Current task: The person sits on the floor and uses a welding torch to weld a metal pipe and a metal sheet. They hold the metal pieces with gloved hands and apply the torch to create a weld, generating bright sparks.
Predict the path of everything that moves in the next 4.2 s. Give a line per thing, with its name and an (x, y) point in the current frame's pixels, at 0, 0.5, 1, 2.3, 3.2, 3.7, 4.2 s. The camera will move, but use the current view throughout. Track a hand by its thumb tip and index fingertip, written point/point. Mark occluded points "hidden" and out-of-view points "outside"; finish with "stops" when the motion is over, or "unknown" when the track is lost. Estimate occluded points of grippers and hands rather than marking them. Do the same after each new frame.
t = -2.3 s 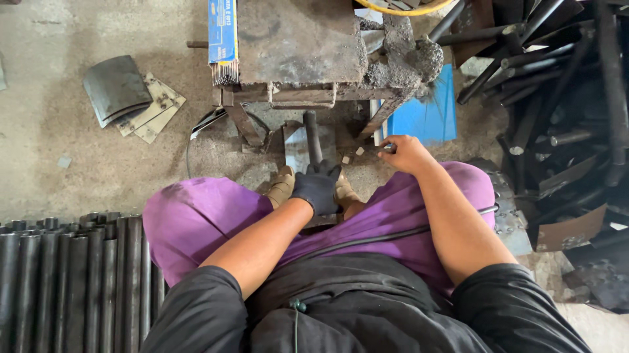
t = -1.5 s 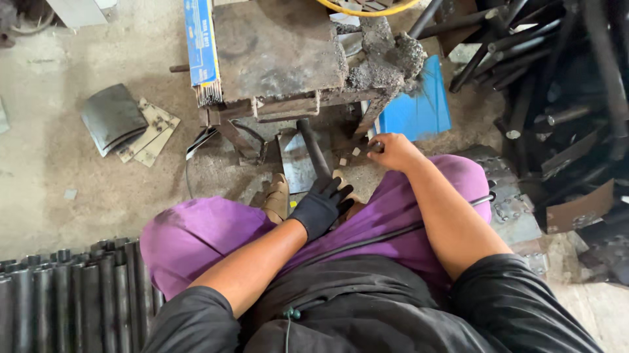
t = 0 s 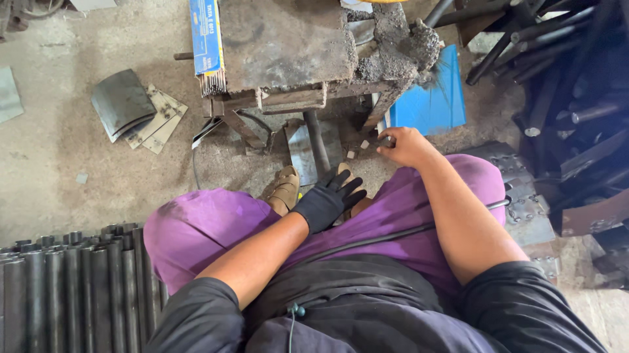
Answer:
left hand: (341, 208)/(364, 192) (339, 210)/(362, 184) (278, 169)/(246, 126) (336, 184)/(345, 177) (294, 169)/(294, 129) (296, 172)/(298, 132) (323, 173)/(334, 161)
right hand: (380, 151)/(381, 138) (380, 153)/(382, 138) (382, 152)/(383, 137) (389, 155)/(391, 140) (406, 134)/(408, 121) (400, 133)/(403, 122) (405, 135)/(408, 124)

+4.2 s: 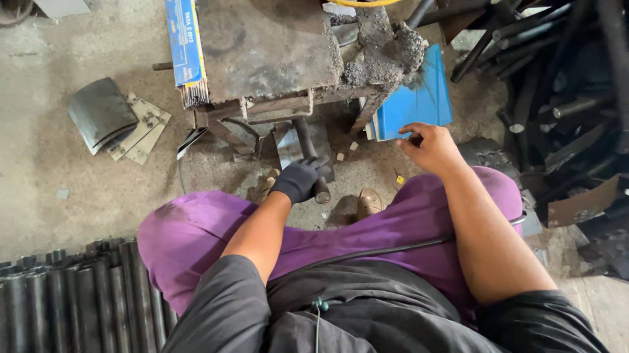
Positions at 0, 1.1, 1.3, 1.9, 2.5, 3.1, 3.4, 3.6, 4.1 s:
steel pipe with attached base plate: (310, 155) (278, 135) (274, 97) outside outside stops
left hand: (315, 183)/(326, 170) (288, 54)/(263, 38) (294, 17)/outside outside (303, 2)/outside (286, 51)/outside (225, 56)/(223, 66) (255, 59)/(254, 65) (280, 47)/(275, 45)
right hand: (399, 145)/(402, 133) (471, 107)/(481, 99) (470, 106)/(485, 95) (458, 106)/(480, 87) (452, 108)/(472, 87) (442, 110)/(455, 90) (440, 96)/(443, 87) (429, 41)/(432, 38) outside

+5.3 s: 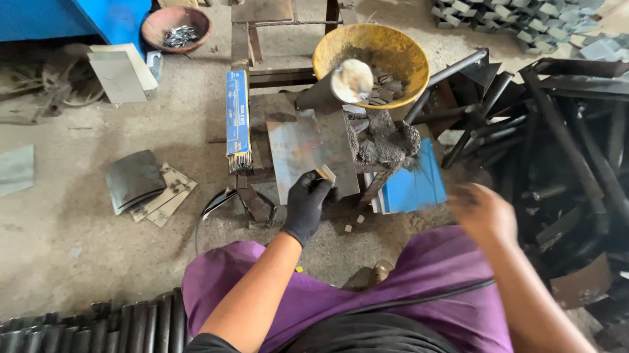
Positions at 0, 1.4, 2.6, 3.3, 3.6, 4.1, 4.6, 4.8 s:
welding electrode holder with cable: hidden (387, 146) (391, 163) (381, 173) (381, 177) (373, 160) stops
small metal gusset piece: (325, 175) (304, 189) hidden (295, 129) (294, 128) hidden hidden hidden
left hand: (326, 180)/(328, 176) (306, 197)/(305, 193) (296, 136)/(296, 136) (304, 130)/(298, 129) (302, 135)/(299, 133) (303, 148)/(302, 141) stops
right hand: (449, 198)/(462, 188) (376, 174)/(400, 141) (399, 151)/(389, 156) (386, 156)/(378, 158) (386, 158)/(377, 160) (381, 159)/(375, 155) stops

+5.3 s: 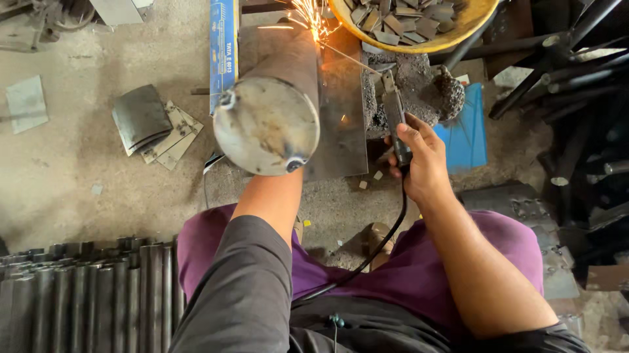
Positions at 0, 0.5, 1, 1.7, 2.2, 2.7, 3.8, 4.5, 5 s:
steel pipe with attached base plate: (287, 74) (287, 74) (287, 74) (287, 74) (287, 74) (287, 74) (287, 74) (282, 82) (255, 89)
welding electrode holder with cable: (395, 118) (397, 117) (396, 125) (390, 126) (392, 126) (392, 127) (415, 118) (411, 102) (387, 102)
small metal gusset piece: hidden hidden (310, 68) (309, 73) (310, 67) (308, 70) (308, 71) (335, 71) (335, 70)
left hand: (306, 79)/(299, 70) (308, 74)/(299, 66) (314, 66)/(307, 60) (314, 75)/(308, 73) (312, 73)/(306, 65) (310, 72)/(305, 69) (312, 80)/(275, 57) (318, 84)/(309, 52) (298, 81)/(271, 60)
right hand: (404, 126)/(402, 112) (401, 130)/(403, 114) (408, 128)/(401, 120) (404, 128)/(393, 124) (403, 130)/(396, 122) (402, 130)/(394, 122) (418, 122)/(422, 105) (387, 130)/(418, 97) (365, 136)/(399, 99)

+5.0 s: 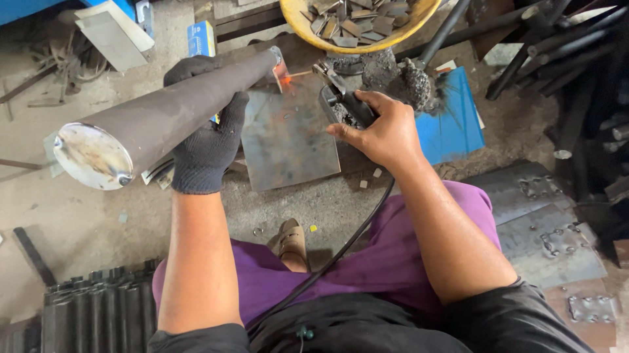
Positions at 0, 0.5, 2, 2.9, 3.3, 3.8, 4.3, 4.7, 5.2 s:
left hand: (247, 92)/(221, 78) (248, 88)/(221, 68) (256, 91)/(230, 77) (253, 93)/(233, 76) (255, 96)/(238, 79) (253, 94)/(241, 86) (255, 95)/(233, 78) (256, 94)/(230, 80) (256, 97)/(237, 81)

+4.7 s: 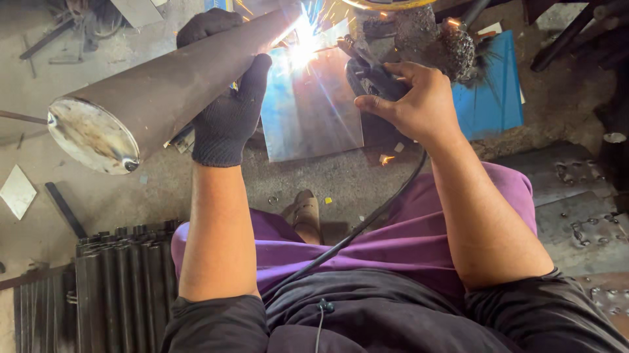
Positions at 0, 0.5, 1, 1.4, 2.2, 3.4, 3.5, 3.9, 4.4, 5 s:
steel pipe with attached base plate: (189, 76) (188, 77) (186, 78) (182, 77) (196, 69) (204, 58) (209, 54) (268, 13) outside outside
welding electrode holder with cable: (371, 72) (371, 72) (370, 73) (380, 55) (385, 69) (387, 67) (398, 58) (410, 56) (365, 98) (320, 109)
left hand: (267, 57)/(239, 40) (268, 61)/(246, 42) (268, 58)/(245, 42) (262, 62)/(239, 48) (271, 53)/(243, 40) (272, 51)/(252, 38) (272, 52)/(253, 39) (265, 110)/(251, 113) (332, 148)/(334, 155) (351, 158)/(355, 148)
right hand: (361, 104)/(387, 68) (361, 104)/(390, 66) (362, 105)/(391, 68) (367, 79)/(388, 55) (406, 53)/(388, 73) (407, 48)/(390, 63) (409, 46)/(396, 63) (419, 68)/(412, 47) (372, 125)/(375, 85) (333, 131)/(326, 103)

